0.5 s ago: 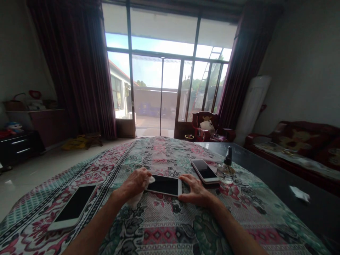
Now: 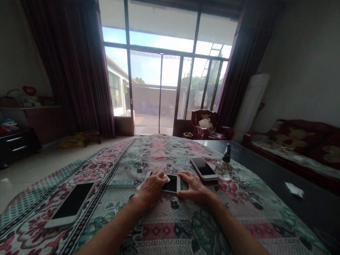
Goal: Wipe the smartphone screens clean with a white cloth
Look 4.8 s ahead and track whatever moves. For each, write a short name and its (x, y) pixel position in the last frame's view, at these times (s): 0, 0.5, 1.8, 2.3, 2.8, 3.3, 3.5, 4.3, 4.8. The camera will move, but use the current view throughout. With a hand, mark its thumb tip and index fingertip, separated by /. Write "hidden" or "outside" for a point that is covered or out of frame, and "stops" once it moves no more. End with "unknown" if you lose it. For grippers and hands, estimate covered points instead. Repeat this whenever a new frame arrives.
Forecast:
white smartphone with rose-gold back: (165, 183) (164, 183) (164, 182) (162, 181) (163, 175) (167, 173) (166, 172) (166, 173) (167, 171)
white cloth: (165, 178) (154, 186) (154, 175) (140, 190) (144, 183) (146, 181) (145, 182) (148, 184) (150, 176)
left hand: (164, 187)/(170, 185) (150, 185)/(153, 191) (155, 180)/(158, 182) (144, 176)/(148, 180) (145, 169)/(153, 166) (147, 166)/(153, 161) (148, 166)/(154, 162) (153, 166)/(155, 164) (154, 160)/(156, 158)
right hand: (180, 196)/(177, 176) (179, 195)/(177, 176) (179, 193)/(177, 173) (178, 190)/(176, 174) (177, 179)/(177, 177) (181, 170)/(184, 182) (181, 169)/(177, 171) stops

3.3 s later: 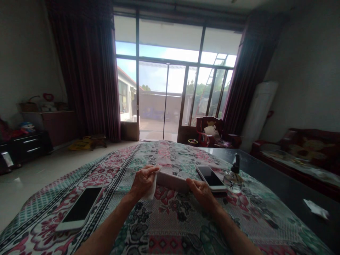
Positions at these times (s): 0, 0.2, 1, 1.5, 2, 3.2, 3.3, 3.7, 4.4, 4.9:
white smartphone with rose-gold back: (173, 181) (173, 181) (172, 181) (174, 179) (176, 180) (180, 178) (181, 178) (180, 176) (177, 180) (176, 178)
white cloth: (152, 188) (151, 189) (154, 192) (157, 184) (163, 189) (164, 192) (162, 192) (161, 189) (158, 192) (163, 192)
left hand: (153, 173)/(160, 169) (154, 174)/(160, 169) (160, 174)/(161, 171) (162, 168)/(163, 165) (165, 168)/(168, 164) (166, 178)/(175, 167) (167, 177)/(173, 166) (166, 169)/(168, 163) (166, 172)/(167, 175) (166, 172)/(165, 176)
right hand: (188, 179)/(190, 192) (188, 178)/(184, 180) (187, 179)/(184, 179) (187, 180)/(185, 182) (176, 188)/(175, 172) (177, 188)/(185, 173) (178, 188)/(186, 173) (179, 187)/(187, 172) (178, 190)/(183, 174) (179, 188)/(183, 174)

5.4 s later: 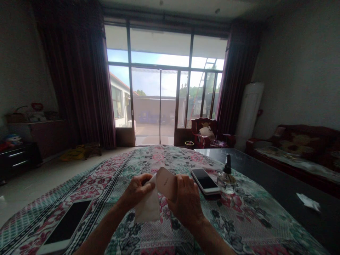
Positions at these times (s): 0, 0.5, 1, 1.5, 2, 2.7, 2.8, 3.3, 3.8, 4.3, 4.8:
white smartphone with rose-gold back: (168, 184) (167, 183) (168, 185) (168, 189) (167, 191) (162, 197) (162, 195) (162, 198) (166, 201) (167, 203) (165, 192)
white cloth: (148, 203) (143, 190) (155, 198) (144, 198) (147, 208) (141, 206) (142, 206) (143, 207) (141, 210) (149, 210) (143, 204)
left hand: (155, 184)/(157, 184) (147, 173)/(148, 180) (155, 177)/(155, 181) (150, 178)/(153, 177) (155, 187)/(160, 174) (151, 187)/(153, 188) (152, 188)/(154, 187) (149, 187)/(151, 188) (150, 189)/(151, 191) (164, 195)/(166, 195) (154, 188)/(155, 190)
right hand: (173, 195)/(175, 178) (169, 196)/(174, 178) (169, 198)/(173, 180) (170, 206)/(169, 182) (170, 207)/(168, 182) (173, 208)/(166, 185) (172, 209)/(166, 185) (173, 208)/(165, 187) (173, 192)/(169, 193) (173, 194)/(167, 196) (173, 190)/(171, 194)

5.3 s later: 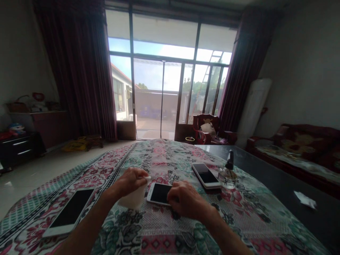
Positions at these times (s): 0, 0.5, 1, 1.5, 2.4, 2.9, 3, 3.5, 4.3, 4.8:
white smartphone with rose-gold back: (165, 195) (169, 197) (167, 196) (170, 197) (171, 206) (172, 203) (173, 201) (185, 184) (207, 173) (205, 173)
white cloth: (134, 196) (154, 204) (139, 198) (142, 194) (136, 195) stops
left hand: (147, 179)/(149, 181) (166, 189)/(164, 195) (147, 182)/(147, 188) (139, 189)/(144, 182) (157, 207)/(161, 197) (165, 204)/(166, 197) (166, 203)/(167, 198) (179, 189)/(178, 181) (208, 176)/(206, 171) (205, 177)/(205, 172)
right hand: (173, 198)/(169, 201) (179, 215)/(175, 183) (181, 216)/(174, 185) (181, 217)/(176, 192) (180, 198)/(179, 202) (180, 195)/(180, 202) (181, 194)/(180, 200) (193, 177)/(188, 180) (215, 175)/(210, 172) (213, 175)/(208, 173)

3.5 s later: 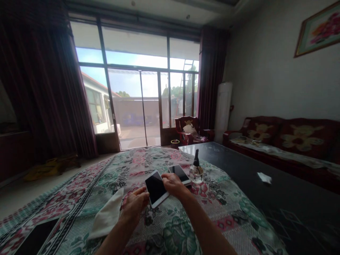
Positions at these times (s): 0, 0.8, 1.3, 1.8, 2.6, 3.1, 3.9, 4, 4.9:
white smartphone with rose-gold back: (156, 188) (178, 173) stops
white cloth: (107, 215) (107, 215) (107, 215) (107, 215) (107, 215) (107, 215) (107, 215) (107, 215) (116, 211)
white smartphone: (36, 238) (36, 238) (36, 238) (36, 238) (36, 238) (31, 247) (110, 228) (120, 225) (131, 213)
left hand: (151, 195)/(151, 187) (178, 176)/(177, 172) (176, 177)/(177, 173) (175, 178)/(176, 173) (40, 248)/(40, 221) outside/(23, 242) (115, 254)/(108, 220) (127, 250)/(118, 217) (113, 202)/(117, 193)
right hand: (165, 180)/(160, 184) (185, 173)/(182, 172) (183, 174)/(180, 174) (181, 176)/(179, 174) (103, 230)/(84, 228) (57, 221)/(54, 216) (128, 203)/(125, 196) (135, 202)/(133, 195) (138, 204)/(141, 193)

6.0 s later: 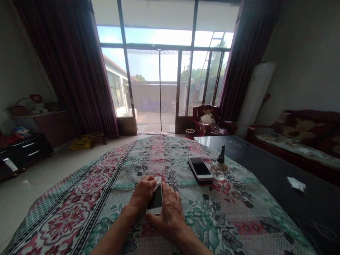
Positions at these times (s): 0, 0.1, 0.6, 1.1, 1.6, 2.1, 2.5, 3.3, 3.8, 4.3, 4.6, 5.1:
white cloth: (157, 181) (159, 179) (160, 197) (160, 184) (156, 178) (156, 176) (155, 176) (156, 178) (153, 190) (146, 190) (145, 190) (156, 181)
white smartphone: (156, 198) (156, 197) (155, 192) (158, 198) (156, 192) (156, 192) (156, 191) (156, 191) (157, 193) (156, 188) (157, 187) (159, 189)
left hand: (155, 183)/(159, 188) (155, 179)/(159, 184) (157, 204)/(162, 206) (157, 186)/(161, 187) (154, 178)/(157, 178) (153, 177)/(157, 177) (154, 178)/(157, 178) (154, 179)/(156, 183) (157, 184)/(156, 191) (149, 178)/(152, 179) (147, 178)/(150, 177) (155, 180)/(159, 180)
right hand: (151, 216)/(161, 184) (153, 216)/(162, 184) (156, 216)/(162, 187) (164, 206)/(163, 197) (163, 206)/(164, 199) (154, 210)/(163, 195) (153, 206)/(165, 193) (153, 206)/(164, 192) (151, 206)/(164, 190) (158, 201)/(164, 185) (160, 199)/(166, 187) (163, 198)/(166, 188)

